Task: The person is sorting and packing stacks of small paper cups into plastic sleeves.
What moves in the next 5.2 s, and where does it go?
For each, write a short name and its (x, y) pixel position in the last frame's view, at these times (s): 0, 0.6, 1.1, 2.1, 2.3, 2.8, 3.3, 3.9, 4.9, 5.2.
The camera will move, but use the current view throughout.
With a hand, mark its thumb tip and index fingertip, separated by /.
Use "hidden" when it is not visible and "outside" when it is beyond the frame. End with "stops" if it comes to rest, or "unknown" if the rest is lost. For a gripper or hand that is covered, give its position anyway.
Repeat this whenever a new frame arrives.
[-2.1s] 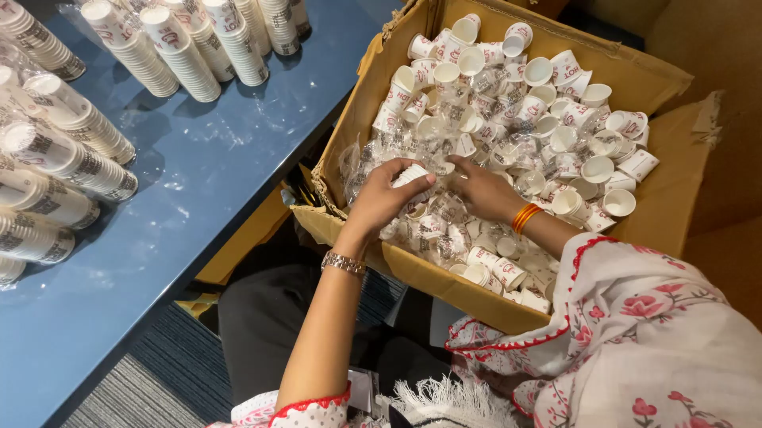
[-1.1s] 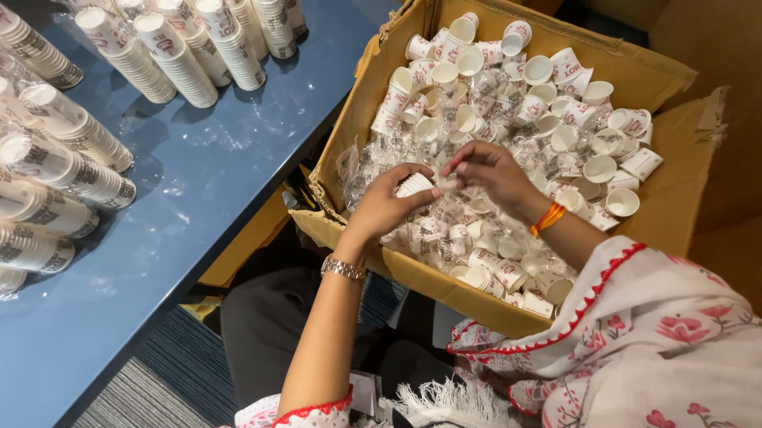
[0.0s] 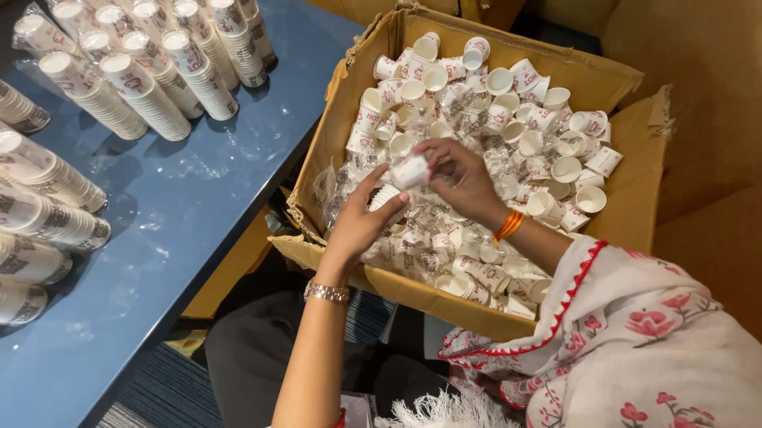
tall stack of paper cups: (383, 201) (383, 200) (381, 204) (395, 210) (397, 208) (389, 214) (395, 221) (396, 227) (394, 223) (401, 224)
white paper cup with red print: hidden hidden hidden hidden hidden hidden (459, 226) (469, 193) hidden hidden
left hand: (406, 197)/(384, 167) (405, 195)/(399, 191) (405, 204)/(395, 188) (408, 204)/(404, 190) (411, 206)/(406, 195) (408, 209)/(403, 197) (418, 217)/(409, 190) (422, 224)/(410, 202) (421, 219)/(413, 199) (426, 220)/(417, 194)
right hand: (428, 178)/(431, 169) (472, 175)/(471, 170) (438, 173)/(438, 138) (459, 181)/(449, 161) (451, 188)/(434, 156) (457, 166)/(450, 152) (431, 205)/(419, 189) (463, 180)/(450, 163) (521, 129)/(512, 121) (505, 156)/(505, 120)

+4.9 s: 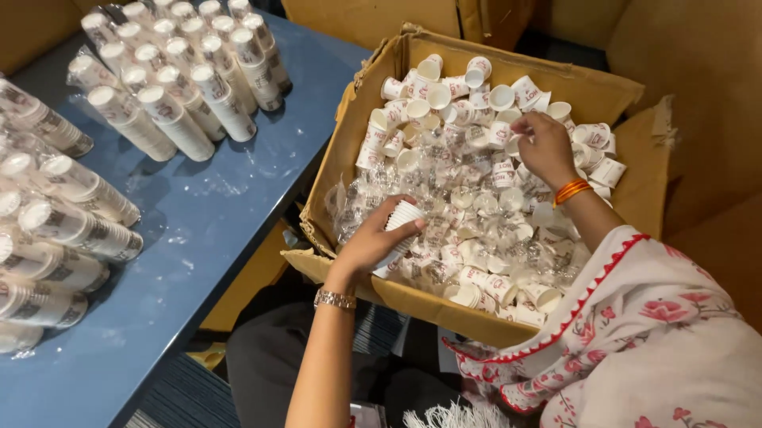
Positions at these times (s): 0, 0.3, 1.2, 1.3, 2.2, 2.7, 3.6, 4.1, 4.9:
left hand: (423, 224)/(416, 205) (428, 224)/(420, 201) (424, 220)/(414, 205) (422, 220)/(415, 207) (416, 216)/(415, 201) (413, 213)/(411, 197) (404, 209)/(398, 190) stops
right hand: (521, 136)/(512, 129) (508, 162)/(507, 128) (486, 217)/(483, 211) (483, 206)/(475, 198) (437, 197)/(426, 199) (438, 292)/(432, 284) (486, 166)/(491, 129) (443, 286)/(412, 261) (454, 256)/(423, 247)

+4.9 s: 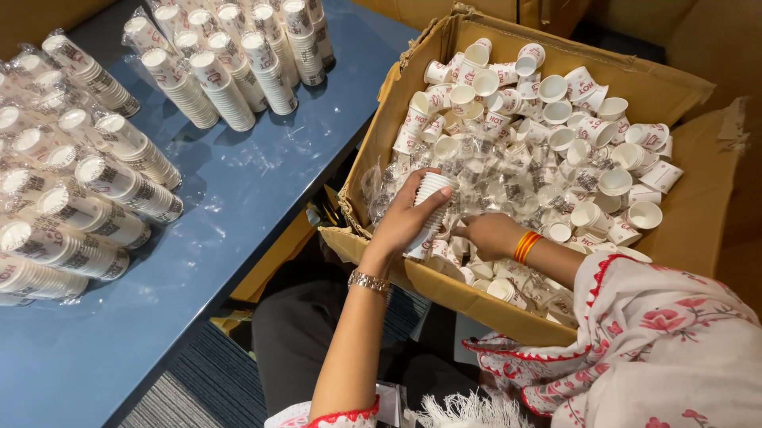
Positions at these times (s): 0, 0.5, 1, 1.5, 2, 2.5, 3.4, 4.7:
tall stack of paper cups: (429, 208) (431, 208) (453, 212) (439, 209) (431, 205) (435, 209) (452, 218) (452, 196)
white paper cup with red print: hidden hidden hidden hidden hidden hidden (478, 177) (480, 157)
left hand: (449, 191)/(441, 175) (454, 197)/(447, 181) (469, 223)/(460, 182) (455, 199)/(445, 171) (418, 167)/(427, 162) (441, 183)/(438, 167) (462, 216)/(460, 182) (451, 198)/(455, 166)
right hand: (485, 248)/(453, 235) (479, 180)/(472, 179) (471, 190)/(466, 209) (458, 232)/(452, 245) (458, 269)/(433, 241) (462, 200)/(450, 174) (478, 187)/(469, 173) (498, 153)/(473, 147)

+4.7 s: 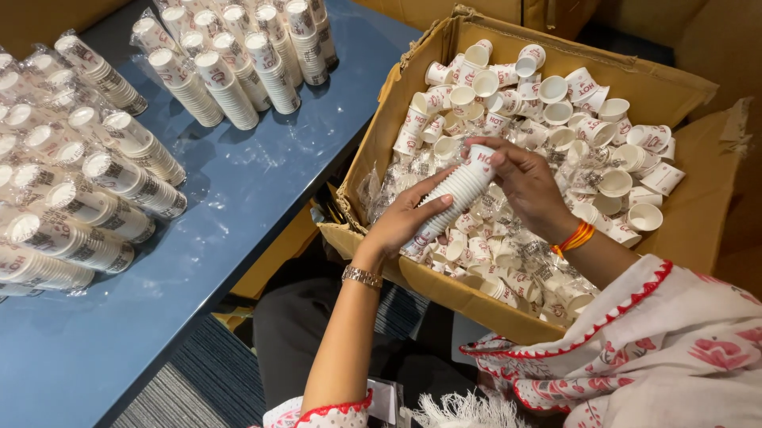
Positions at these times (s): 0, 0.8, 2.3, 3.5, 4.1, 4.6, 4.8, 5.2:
tall stack of paper cups: (452, 199) (425, 230) (158, 238) stops
short stack of paper cups: hidden hidden hidden hidden (407, 179) (413, 171) (403, 181) (424, 212)
white paper cup with red print: hidden hidden hidden (444, 116) (442, 198) (478, 161) (454, 191) hidden
left hand: (451, 200)/(457, 168) (379, 178)/(404, 166) (394, 201)/(382, 173) (389, 173)/(379, 160) (414, 182)/(414, 163) (416, 183)/(415, 153) (423, 190)/(426, 164) (437, 224)/(448, 193)
right hand: (499, 156)/(474, 150) (455, 267)/(463, 223) (439, 176)/(430, 154) (447, 131)/(443, 108) (432, 196)/(413, 167) (472, 152)/(456, 141) (448, 188)/(433, 172) (434, 222)/(430, 174)

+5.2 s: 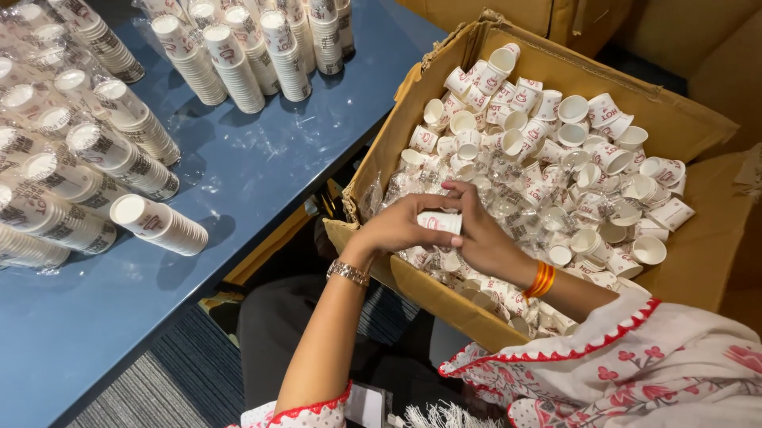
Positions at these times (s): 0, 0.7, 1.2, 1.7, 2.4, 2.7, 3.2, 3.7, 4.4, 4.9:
short stack of paper cups: (439, 224) (422, 197) (420, 196) (419, 195) (428, 198) (418, 197) stops
white paper cup with red print: hidden hidden hidden (463, 181) (441, 196) hidden hidden hidden hidden hidden
white paper cup with red print: hidden hidden hidden hidden hidden hidden (485, 212) (480, 183) hidden hidden
left hand: (454, 239)/(466, 207) (449, 207)/(443, 185) (445, 207)/(438, 184) (445, 206)/(438, 185) (445, 209)/(446, 173) (438, 201)/(431, 186) (439, 195)/(428, 182) (441, 200)/(436, 165) (442, 205)/(438, 165) (442, 198)/(439, 178)
right hand: (447, 234)/(448, 186) (506, 182)/(498, 161) (511, 192)/(504, 180) (478, 199)/(479, 185) (457, 219)/(444, 210) (504, 175)/(496, 171) (490, 223)/(486, 207) (486, 184)/(472, 162) (448, 208)/(428, 202) (477, 186)/(465, 183)

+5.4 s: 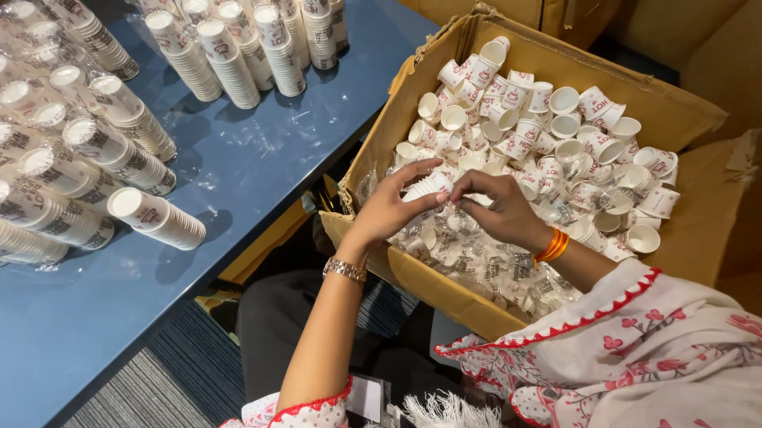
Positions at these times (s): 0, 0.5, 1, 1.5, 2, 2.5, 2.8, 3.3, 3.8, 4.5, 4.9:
tall stack of paper cups: (157, 219) (157, 219) (157, 219) (157, 219) (157, 219) (157, 219) (157, 219) (157, 219) (189, 194) (212, 190) (215, 186)
short stack of paper cups: (427, 188) (420, 189) (431, 192) (391, 197) (132, 173) (78, 169) (84, 206) hidden hidden hidden hidden
white paper cup with red print: hidden hidden hidden (412, 187) (253, 178) (284, 186) (312, 207) (392, 146) hidden hidden hidden
white paper cup with red print: hidden hidden hidden hidden hidden hidden hidden hidden hidden (221, 148) (493, 209)
left hand: (444, 198)/(439, 159) (442, 194)/(440, 178) (450, 203)/(445, 156) (409, 217)/(395, 185) (147, 181)/(120, 156) (127, 173)/(66, 149) (124, 182)/(66, 176) (295, 173)/(247, 140) (212, 190)/(168, 179) (236, 190)/(191, 175) (274, 191)/(197, 184)
right hand: (460, 203)/(456, 199) (449, 217)/(442, 217) (464, 207)/(458, 207) (436, 205)/(434, 194) (274, 169)/(263, 156) (301, 180)/(292, 172) (300, 181)/(278, 169) (382, 137)/(403, 137) (274, 199)/(272, 171) (224, 177)/(203, 139) (512, 188)/(502, 148)

